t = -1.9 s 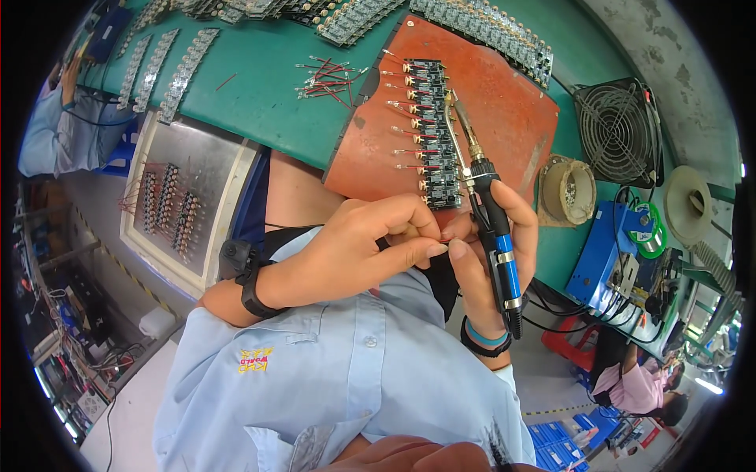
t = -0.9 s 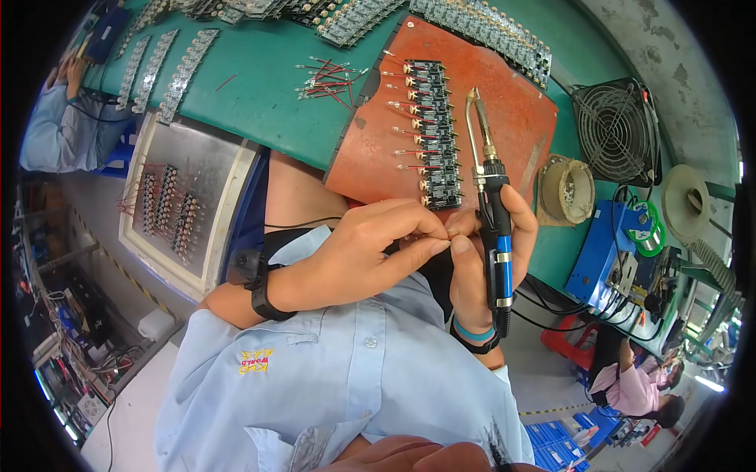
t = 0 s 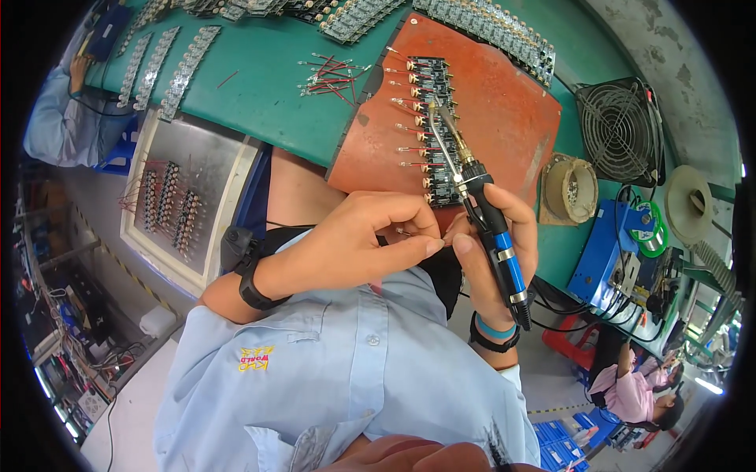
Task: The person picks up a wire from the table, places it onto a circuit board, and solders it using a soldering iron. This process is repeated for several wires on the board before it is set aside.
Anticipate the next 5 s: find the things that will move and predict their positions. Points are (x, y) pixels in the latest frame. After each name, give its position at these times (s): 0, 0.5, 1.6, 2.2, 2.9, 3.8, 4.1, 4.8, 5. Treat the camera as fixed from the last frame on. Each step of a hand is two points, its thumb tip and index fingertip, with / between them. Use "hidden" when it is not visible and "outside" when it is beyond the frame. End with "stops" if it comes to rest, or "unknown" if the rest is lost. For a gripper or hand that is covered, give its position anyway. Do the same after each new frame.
blue and black soldering iron: (486, 215) (477, 223) (505, 226) (526, 219) (496, 216) (540, 269) (515, 272) (505, 263) (501, 264)
short red wire with LED: (445, 240) (443, 258) (451, 249) (424, 231) (451, 241) hidden hidden hidden hidden
left hand: (431, 247)/(425, 246) (432, 263)/(421, 258) (434, 261)/(438, 247) (429, 240)/(425, 234) (433, 249)/(439, 237) (422, 185)/(423, 181) stops
right hand: (458, 239)/(486, 188) (452, 249)/(477, 200) (462, 252)/(510, 216) (481, 238)/(530, 200) (455, 244)/(500, 203) (535, 312)/(566, 261) (498, 318)/(535, 270) (489, 297)/(520, 262) (487, 304)/(520, 259)

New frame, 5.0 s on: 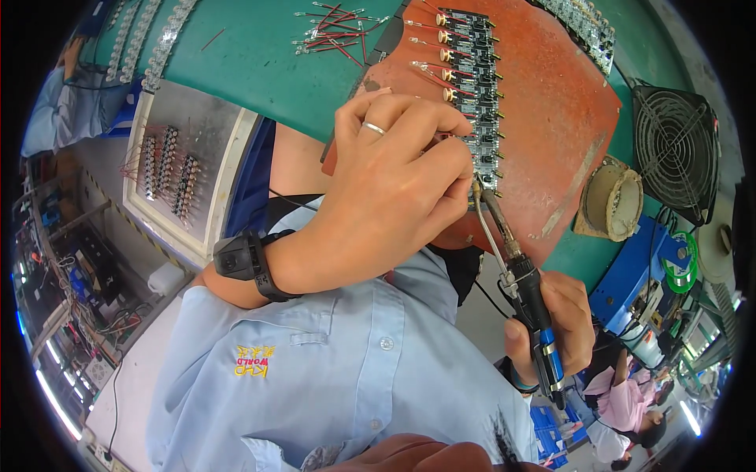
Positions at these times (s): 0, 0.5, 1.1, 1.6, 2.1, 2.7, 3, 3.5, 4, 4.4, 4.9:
blue and black soldering iron: (526, 287) (543, 291) (532, 283) (583, 267) (586, 251) (578, 257) (575, 262) (572, 255) (549, 235) stops
short red wire with LED: hidden hidden hidden hidden hidden (327, 39) (334, 38) (349, 38) (495, 260) (487, 245) (485, 250)
left hand: (445, 176)/(449, 175) (448, 176)/(452, 175) (446, 175)/(450, 174) (444, 196)/(456, 173) (438, 200)/(462, 147) (320, 54)/(314, 46) (324, 46)/(320, 41) (329, 55)/(334, 40) (465, 253)/(483, 251) (457, 243)/(467, 237) (456, 246)/(467, 241)
right hand: (502, 331)/(549, 284) (519, 335)/(565, 293) (504, 320)/(550, 279) (574, 308)/(602, 267) (578, 284)/(600, 248) (569, 276)/(591, 241) (564, 282)/(589, 249) (557, 287)/(588, 240) (518, 264)/(553, 219) (501, 252)/(552, 216) (494, 251)/(551, 214)

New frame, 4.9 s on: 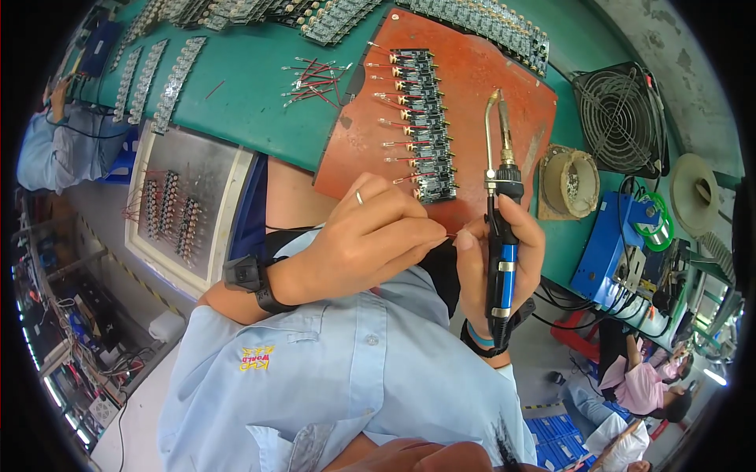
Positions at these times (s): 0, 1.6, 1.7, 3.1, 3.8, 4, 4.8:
blue and black soldering iron: (506, 212) (492, 216) (487, 217) (503, 279) (499, 274) (496, 276) (571, 224)
short red wire with LED: (451, 237) (444, 245) (444, 246) hidden hidden hidden (406, 190)
left hand: (427, 239)/(433, 230) (425, 246)/(419, 238) (425, 246)/(419, 239) (409, 196)/(410, 191) (410, 196)/(412, 190) (408, 197)/(410, 191) (382, 157)/(383, 146)
right hand: (460, 238)/(501, 197) (455, 251)/(484, 224) (455, 251)/(482, 224) (486, 317)/(521, 276) (477, 309)/(514, 270) (478, 315)/(512, 271) (566, 249)/(580, 222)

